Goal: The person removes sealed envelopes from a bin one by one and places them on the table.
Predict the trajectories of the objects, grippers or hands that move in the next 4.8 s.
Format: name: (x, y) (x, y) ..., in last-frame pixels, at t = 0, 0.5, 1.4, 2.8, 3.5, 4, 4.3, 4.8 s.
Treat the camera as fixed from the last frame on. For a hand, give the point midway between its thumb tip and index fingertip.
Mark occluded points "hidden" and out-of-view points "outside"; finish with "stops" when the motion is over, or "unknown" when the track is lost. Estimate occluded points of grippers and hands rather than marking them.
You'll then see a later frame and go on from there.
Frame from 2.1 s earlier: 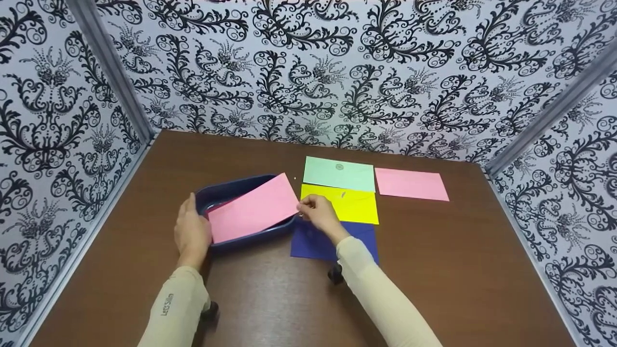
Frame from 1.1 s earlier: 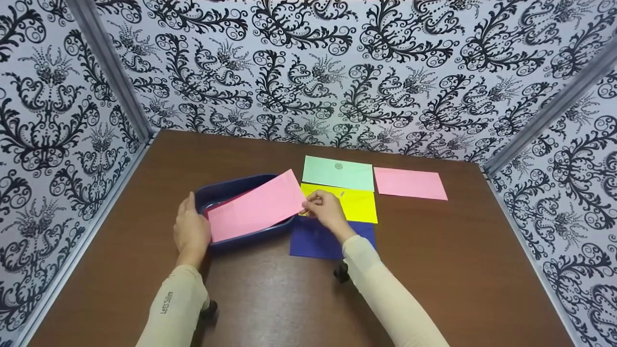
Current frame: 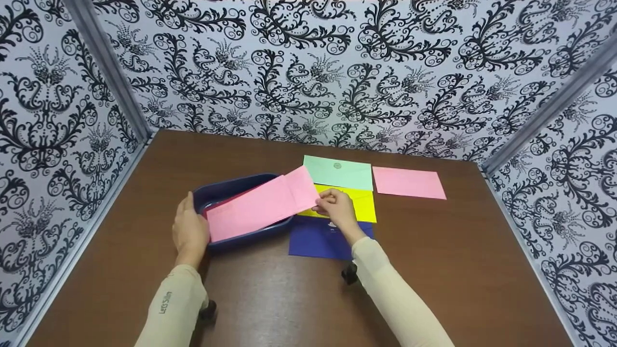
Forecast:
pink envelope: (274, 201) (281, 199) (294, 194) (328, 181) (344, 180) (356, 182) (365, 186) (378, 192)
right hand: (318, 202) (325, 202) (339, 197) (370, 195) (387, 198) (398, 201) (406, 204) (420, 211)

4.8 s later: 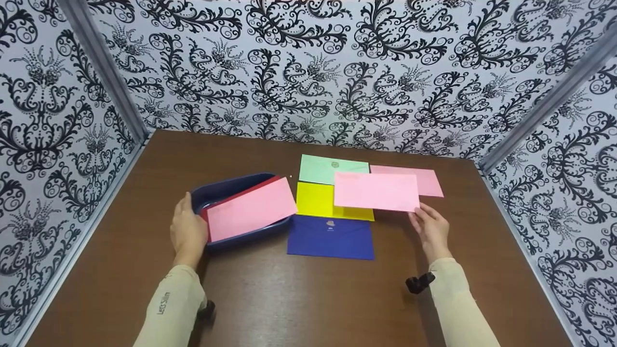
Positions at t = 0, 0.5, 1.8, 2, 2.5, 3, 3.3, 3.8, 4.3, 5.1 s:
pink envelope: (376, 191) (393, 200) (417, 212) (418, 212) (416, 213) (416, 212) (415, 211) stops
right hand: (418, 209) (434, 216) (461, 230) (463, 232) (459, 231) (463, 229) (464, 227) stops

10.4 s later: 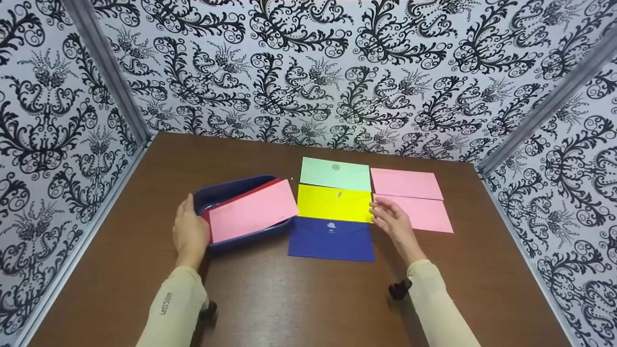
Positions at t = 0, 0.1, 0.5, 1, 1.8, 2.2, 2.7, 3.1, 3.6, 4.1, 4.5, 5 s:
pink envelope: (254, 211) (254, 211) (254, 211) (254, 211) (254, 211) (254, 211) (254, 211) (251, 212) (252, 211) (255, 210) (260, 207) (271, 203)
right hand: (378, 207) (374, 206) (360, 206) (345, 208) (319, 210) (305, 214) (300, 211) (295, 215) (294, 216) (297, 215) (302, 210) (313, 205)

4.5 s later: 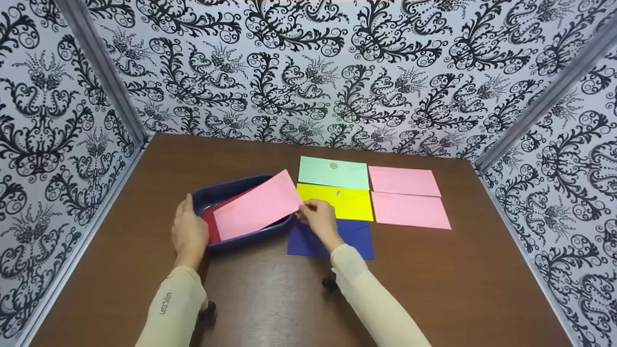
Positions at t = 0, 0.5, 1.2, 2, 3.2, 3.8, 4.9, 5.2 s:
pink envelope: (258, 206) (270, 202) (287, 199) (300, 197) (337, 203) (364, 210) (411, 227) (418, 230)
right hand: (300, 209) (311, 203) (330, 203) (346, 207) (383, 217) (407, 228) (456, 249) (462, 253)

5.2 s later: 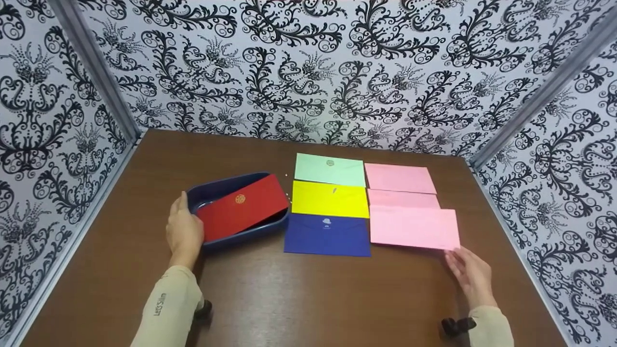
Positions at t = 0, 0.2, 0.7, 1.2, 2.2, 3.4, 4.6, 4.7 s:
pink envelope: (415, 227) (418, 230) (422, 234) (420, 239) (421, 243) stops
right hand: (458, 249) (461, 252) (466, 258) (463, 260) (468, 263) (479, 263) (470, 250) (468, 249)

